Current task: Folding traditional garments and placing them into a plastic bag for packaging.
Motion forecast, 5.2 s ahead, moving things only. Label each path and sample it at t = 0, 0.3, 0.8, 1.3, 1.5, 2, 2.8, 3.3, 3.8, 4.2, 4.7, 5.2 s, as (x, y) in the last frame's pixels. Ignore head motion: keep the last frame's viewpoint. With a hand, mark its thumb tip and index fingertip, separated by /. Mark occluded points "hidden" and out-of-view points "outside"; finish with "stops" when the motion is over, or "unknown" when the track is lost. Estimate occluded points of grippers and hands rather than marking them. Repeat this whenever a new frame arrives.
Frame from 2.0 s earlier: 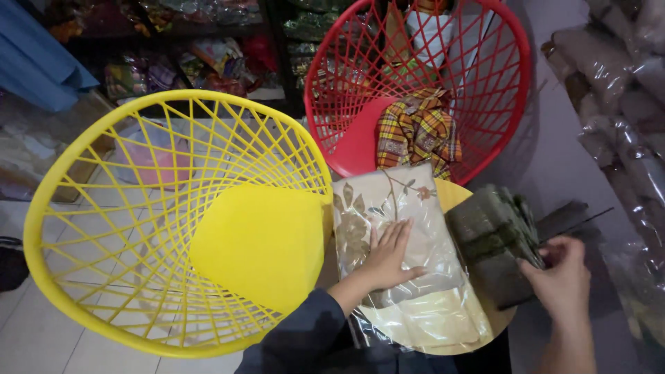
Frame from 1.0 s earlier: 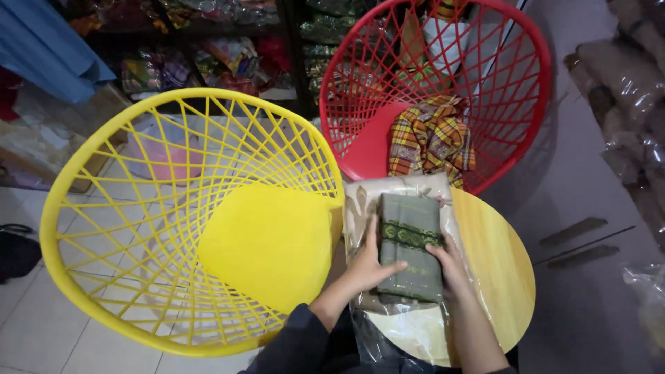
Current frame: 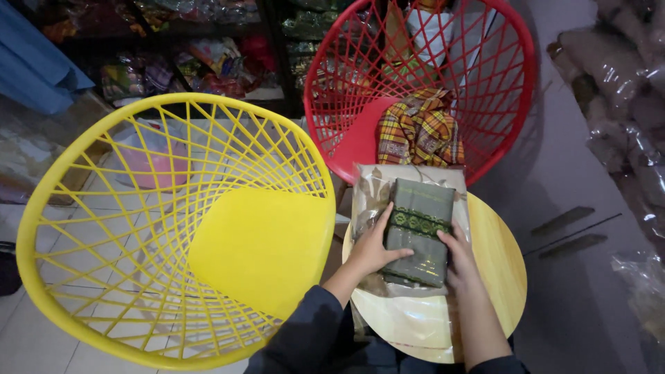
folded green patterned cloth: (419, 233) (446, 241) (404, 335) (413, 326) (445, 315) (422, 282) (426, 243) (425, 231) (422, 225) (432, 207) (426, 214) (420, 219)
clear plastic bag with beige floral garment: (409, 237) (396, 237) (416, 239) (423, 238) (424, 237) (432, 247) (428, 254) (432, 256) (424, 241) (430, 223) (426, 226) (420, 228)
left hand: (412, 256)/(386, 200) (402, 306)/(395, 266) (396, 293)/(407, 279) (405, 247)/(419, 238) (420, 271)/(436, 252) (435, 316)/(459, 287) (448, 334)/(475, 324) (431, 324)/(441, 287) (414, 277)/(413, 243) (413, 251)/(417, 220) (426, 193)/(417, 161) (420, 202)/(408, 173)
right hand: (439, 233)/(442, 215) (481, 245)/(465, 238) (434, 333)/(417, 335) (434, 314)/(410, 313) (463, 306)/(445, 297) (464, 297)/(449, 286) (438, 292)/(444, 272) (429, 283)/(449, 265) (412, 292)/(444, 263) (409, 277)/(442, 249) (452, 210)/(455, 196) (428, 205)/(442, 182)

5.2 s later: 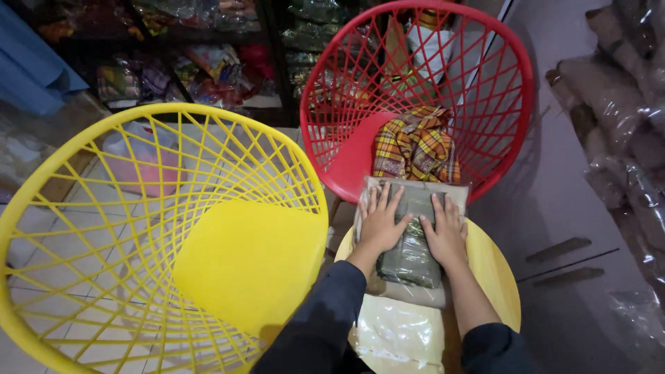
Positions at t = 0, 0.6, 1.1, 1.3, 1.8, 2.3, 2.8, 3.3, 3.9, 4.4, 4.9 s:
left hand: (412, 216)/(401, 186) (406, 333)/(408, 293) (379, 344)/(388, 331) (399, 354)/(402, 345) (397, 358)/(392, 353) (402, 363)/(399, 351) (401, 368)/(398, 358) outside/(401, 353) (381, 366)/(390, 354) (372, 360)/(392, 343) (368, 368)/(382, 360)
right hand: (421, 219)/(435, 196) (423, 328)/(426, 290) (434, 362)/(429, 339) (410, 364)/(408, 352) (408, 360)/(408, 353) (412, 366)/(408, 356) (410, 369)/(408, 356) outside/(411, 364) outside outside outside

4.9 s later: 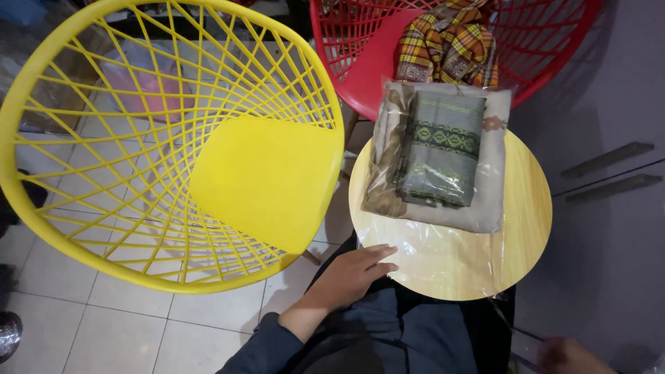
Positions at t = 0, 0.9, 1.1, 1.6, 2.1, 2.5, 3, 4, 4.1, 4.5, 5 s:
folded green patterned cloth: (442, 146) (442, 146) (442, 146) (442, 146) (442, 146) (442, 146) (442, 146) (445, 183) stops
clear plastic bag with beige floral garment: (436, 163) (437, 164) (437, 164) (437, 164) (437, 164) (440, 165) (438, 165) (439, 189) (439, 189) (441, 191) (434, 188)
thin adhesive backing strip: (516, 328) (437, 320) (454, 326) (450, 323) (526, 334) hidden hidden hidden hidden hidden hidden
left hand: (378, 276)/(392, 268) (443, 335)/(451, 322) (430, 327)/(435, 331) (436, 329)/(445, 333) (392, 284)/(404, 275) (365, 259)/(378, 256) (360, 258)/(357, 247) (368, 203)/(363, 206) (372, 201)/(364, 203) (365, 202)/(357, 195) (418, 256)/(432, 218)
right hand: (540, 362)/(535, 358) (454, 335)/(447, 327) (478, 333)/(469, 320) (466, 342)/(460, 306) (539, 346)/(540, 323) (501, 302)/(474, 281) (509, 284)/(508, 280) (522, 242)/(523, 247) (520, 238)/(523, 242) (511, 238)/(519, 248) (442, 258)/(449, 225)

